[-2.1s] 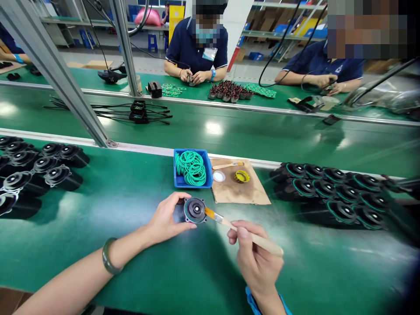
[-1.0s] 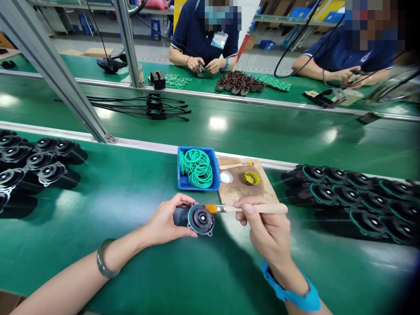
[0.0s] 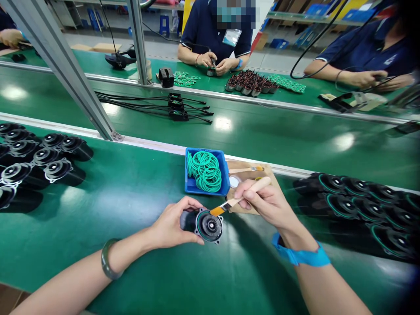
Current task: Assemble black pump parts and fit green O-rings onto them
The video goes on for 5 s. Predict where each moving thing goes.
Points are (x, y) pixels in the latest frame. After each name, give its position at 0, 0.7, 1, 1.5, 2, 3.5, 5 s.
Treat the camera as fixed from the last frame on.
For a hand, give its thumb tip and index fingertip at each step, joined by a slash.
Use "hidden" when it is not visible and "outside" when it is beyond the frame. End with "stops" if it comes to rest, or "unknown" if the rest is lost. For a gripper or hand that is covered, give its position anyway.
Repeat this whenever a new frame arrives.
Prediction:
black pump housing with green O-ring: (205, 225) (205, 226) (201, 226) (203, 227) (203, 227) (199, 219) (371, 244)
wooden-handled brush: (240, 197) (242, 196) (264, 217) (222, 284) (219, 284) (250, 269) outside
left hand: (208, 247)/(203, 211) (207, 248)/(203, 211) (208, 244)/(197, 216) (207, 242)/(196, 218) (206, 241)/(196, 218) (205, 237)/(190, 209) (344, 277)/(331, 223)
right hand: (246, 191)/(244, 204) (245, 191)/(243, 202) (251, 215)/(246, 225) (206, 278)/(201, 273) (205, 279)/(199, 274) (246, 273)/(233, 273) outside

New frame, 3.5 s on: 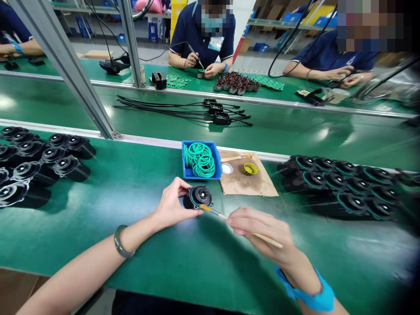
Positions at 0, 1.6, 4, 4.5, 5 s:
black pump housing with green O-ring: (198, 198) (335, 205) (355, 205) hidden hidden
wooden-handled brush: (241, 227) outside (241, 189) stops
left hand: (204, 213)/(190, 191) (318, 234)/(306, 193) unknown
right hand: (238, 228)/(227, 229) outside (314, 204)/(323, 218) unknown

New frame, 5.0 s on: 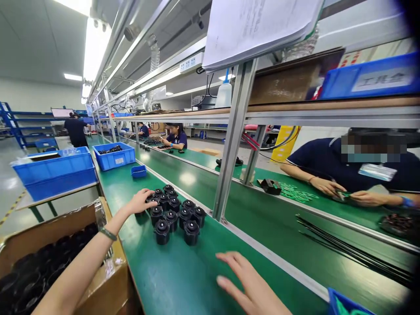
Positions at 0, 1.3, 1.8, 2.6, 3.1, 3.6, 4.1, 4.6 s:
black pump housing: (191, 232) hidden (206, 243) outside outside outside outside outside

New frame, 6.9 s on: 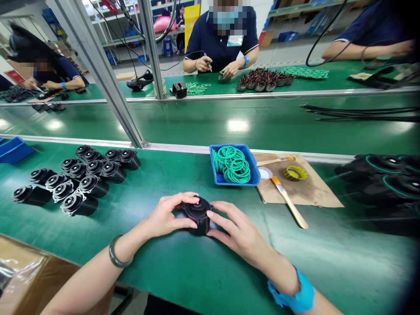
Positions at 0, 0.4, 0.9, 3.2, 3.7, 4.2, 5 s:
black pump housing: (198, 215) (197, 211) (196, 212) (195, 213) (185, 224) hidden hidden
bunch of black pump housings: (92, 178) (92, 178) (92, 178) (92, 178) (92, 178) (92, 178) (96, 185)
left hand: (197, 226)/(198, 202) (196, 226)/(199, 208) (196, 233)/(197, 209) (196, 232)/(198, 206) (118, 283)/(118, 241) (50, 186)/(45, 170) (86, 162)/(89, 153)

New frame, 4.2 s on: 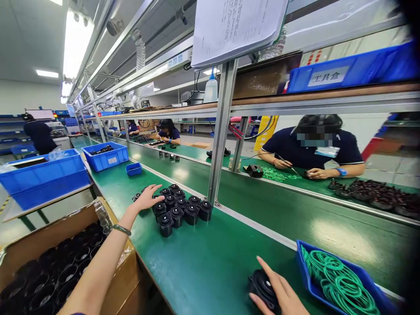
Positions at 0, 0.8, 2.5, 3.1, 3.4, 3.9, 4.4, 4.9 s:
black pump housing: hidden hidden (284, 299) outside outside outside outside outside
bunch of black pump housings: (178, 208) (180, 212) (220, 245) stops
pair of black pump housings: (143, 196) (143, 196) hidden (175, 215) stops
left hand: (164, 197)/(162, 186) (179, 192)/(179, 187) unknown

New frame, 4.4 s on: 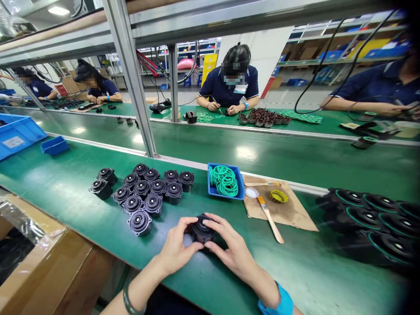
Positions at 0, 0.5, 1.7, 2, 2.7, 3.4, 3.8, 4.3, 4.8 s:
black pump housing: (204, 230) (213, 244) (218, 248) (212, 241) (204, 231) (204, 231) (205, 227) (216, 233) (217, 235)
left hand: (201, 245)/(198, 222) (211, 238)/(205, 228) (221, 256)/(207, 228) (210, 252)/(208, 229) (204, 243)/(197, 220) (202, 243)/(204, 226) (195, 238)/(208, 222) (226, 252)/(223, 222) (210, 210)/(210, 209)
right hand: (208, 241)/(203, 223) (218, 231)/(211, 227) (222, 241)/(212, 226) (210, 251)/(212, 230) (218, 237)/(210, 221) (212, 241)/(208, 223) (214, 240)/(217, 228) (226, 181)/(226, 186) (230, 175)/(228, 180)

